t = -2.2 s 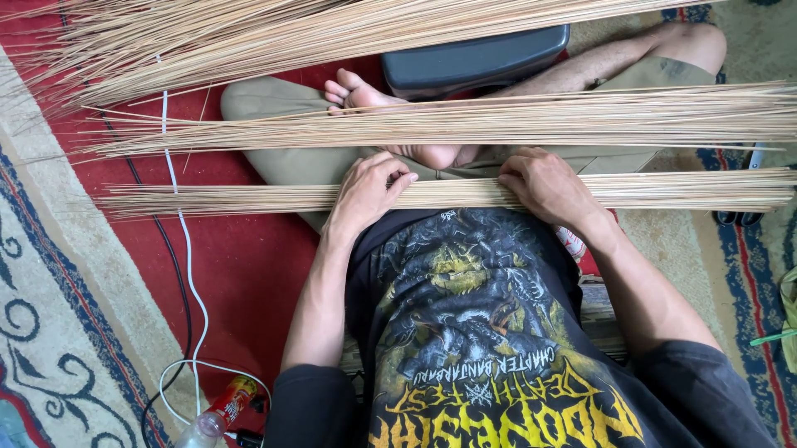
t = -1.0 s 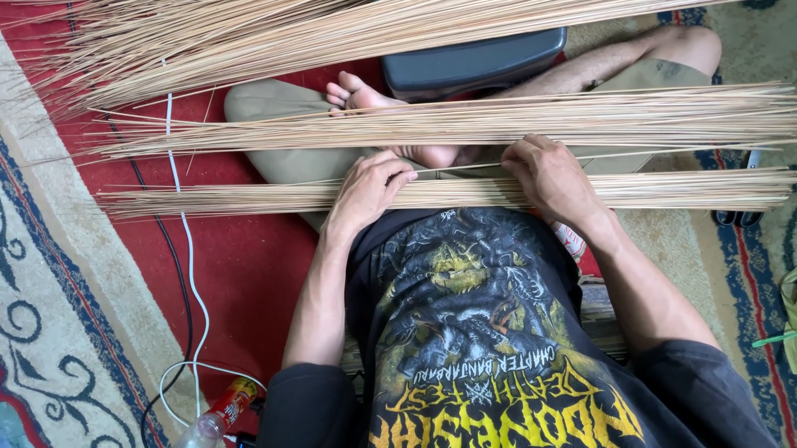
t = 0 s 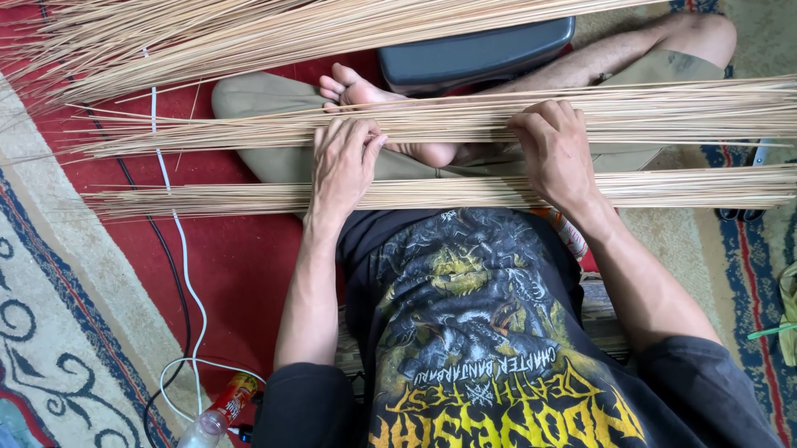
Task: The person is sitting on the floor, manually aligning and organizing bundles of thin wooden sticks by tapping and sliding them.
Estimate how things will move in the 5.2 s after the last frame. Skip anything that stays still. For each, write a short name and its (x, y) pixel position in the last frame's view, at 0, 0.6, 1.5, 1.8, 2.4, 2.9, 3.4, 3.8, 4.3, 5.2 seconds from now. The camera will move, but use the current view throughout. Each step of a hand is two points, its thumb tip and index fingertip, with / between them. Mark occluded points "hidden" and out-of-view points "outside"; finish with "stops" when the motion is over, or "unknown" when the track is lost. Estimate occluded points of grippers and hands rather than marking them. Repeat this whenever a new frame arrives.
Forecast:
thick bundle of wooden sticks: (451, 121) (451, 122) (452, 126) (453, 127) (462, 120) (485, 65) (502, 59) (499, 62) (491, 72) (495, 85)
left hand: (388, 136)/(381, 132) (382, 129)/(374, 130) (375, 146)/(369, 93) (376, 139)/(371, 108) (395, 107)/(366, 123) (428, 97)/(379, 47) (433, 94)/(382, 38) (438, 106)/(390, 36) (444, 117)/(399, 39) (465, 119)/(450, 54)
right hand: (513, 126)/(508, 124) (505, 123)/(503, 122) (537, 136)/(529, 93) (548, 134)/(543, 112) (573, 114)/(581, 114) (597, 47)/(600, 24) (578, 44)/(598, 20) (587, 58)/(600, 15) (541, 94)/(592, 14) (528, 110)/(575, 25)

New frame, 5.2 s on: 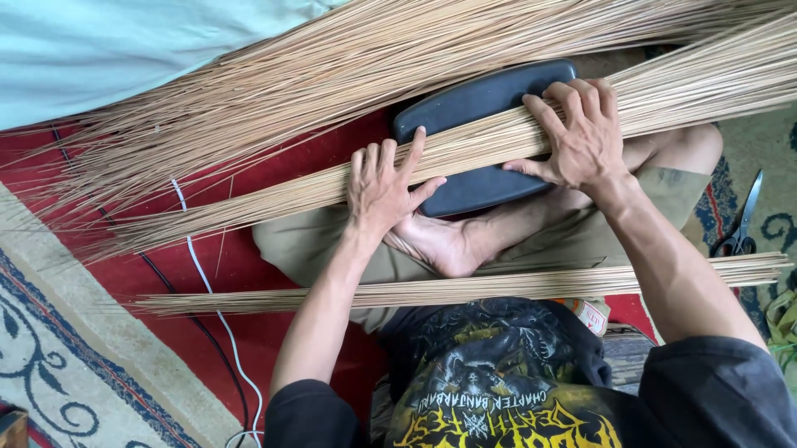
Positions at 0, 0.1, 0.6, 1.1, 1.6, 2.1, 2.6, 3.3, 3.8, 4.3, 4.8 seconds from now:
thin bundle of wooden sticks: (463, 290) (463, 290) (463, 290) (463, 290) (463, 290) (463, 290) (463, 290) (463, 290) (463, 290) (463, 290) (464, 269)
thick bundle of wooden sticks: (467, 146) (468, 146) (480, 144) (469, 172) (473, 148) (464, 135) (461, 132) (460, 126) (465, 128) (454, 125) (454, 125)
left hand: (444, 178)/(422, 126) (445, 176)/(423, 126) (450, 175)/(429, 125) (431, 187)/(423, 137) (444, 170)/(412, 114) (472, 166)/(427, 107) (466, 151)/(431, 112) (467, 152)/(430, 102) (465, 163)/(418, 104) (460, 246)/(428, 193) (431, 275)/(425, 260)
right hand: (498, 166)/(527, 92) (500, 161)/(531, 97) (503, 156)/(538, 96) (488, 187)/(520, 143) (491, 167)/(530, 107) (475, 171)/(501, 81) (471, 159)/(498, 88) (469, 169)/(491, 81) (480, 167)/(506, 69) (504, 245)/(512, 189) (516, 281)/(515, 253)

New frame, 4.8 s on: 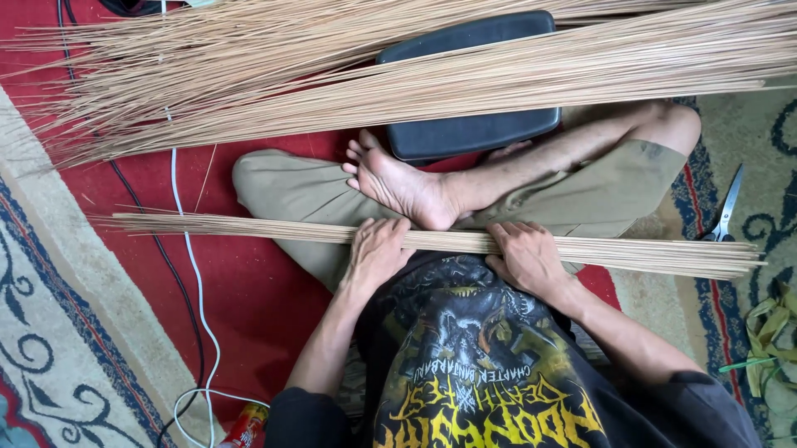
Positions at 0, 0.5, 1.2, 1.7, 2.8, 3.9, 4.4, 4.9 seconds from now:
thin bundle of wooden sticks: (442, 241) (439, 222) (448, 215) (446, 212) (447, 212) (447, 212) (445, 211) (446, 219)
left hand: (409, 245)/(404, 230) (417, 233)/(410, 215) (431, 214)/(419, 208) (429, 209)/(421, 205) (423, 195)/(420, 196) (424, 195)/(421, 196) (422, 197)/(420, 200) (427, 204)/(422, 203)
right hand: (491, 260)/(494, 232) (481, 236)/(485, 212) (478, 218)/(482, 208) (477, 205)/(485, 203) (476, 206)/(486, 201) (479, 209)/(489, 200) (480, 199)/(490, 195) (482, 191)/(497, 189)

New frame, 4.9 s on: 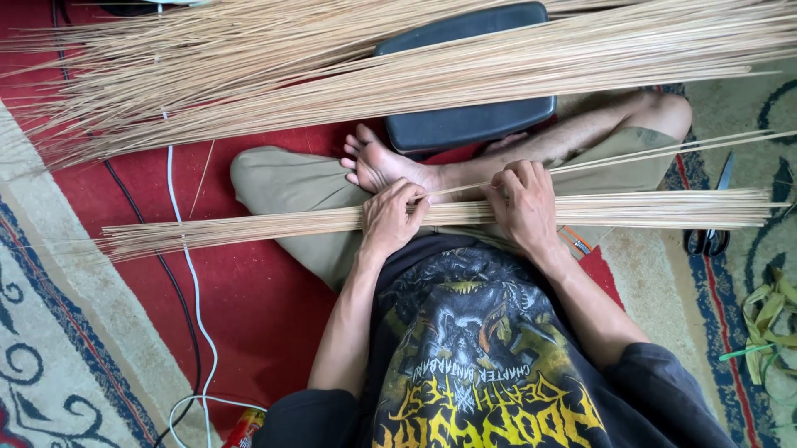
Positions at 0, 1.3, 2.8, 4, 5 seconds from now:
right hand: (482, 187)/(497, 185) (476, 210)/(484, 202) (477, 198)/(486, 198) (478, 208)/(482, 208) (473, 200)/(484, 195)

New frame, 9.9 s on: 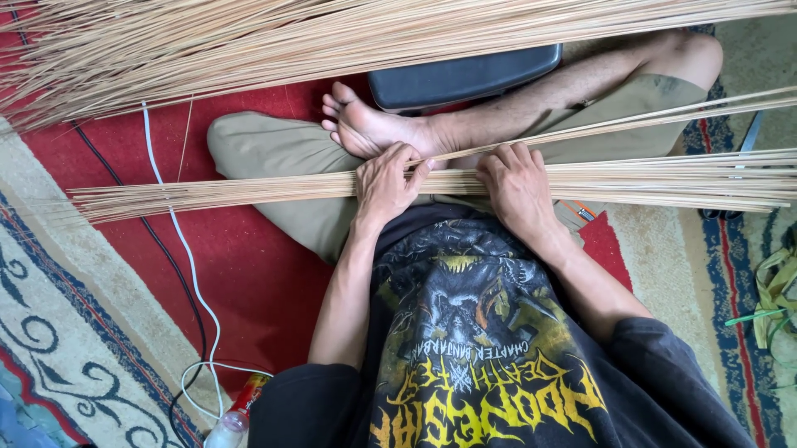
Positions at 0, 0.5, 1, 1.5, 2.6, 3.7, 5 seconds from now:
right hand: (474, 174)/(483, 169) (473, 173)/(484, 169) (475, 168)/(485, 165) (473, 165)/(483, 163) (475, 157)/(492, 161) (476, 175)/(485, 172) (472, 159)/(481, 159)

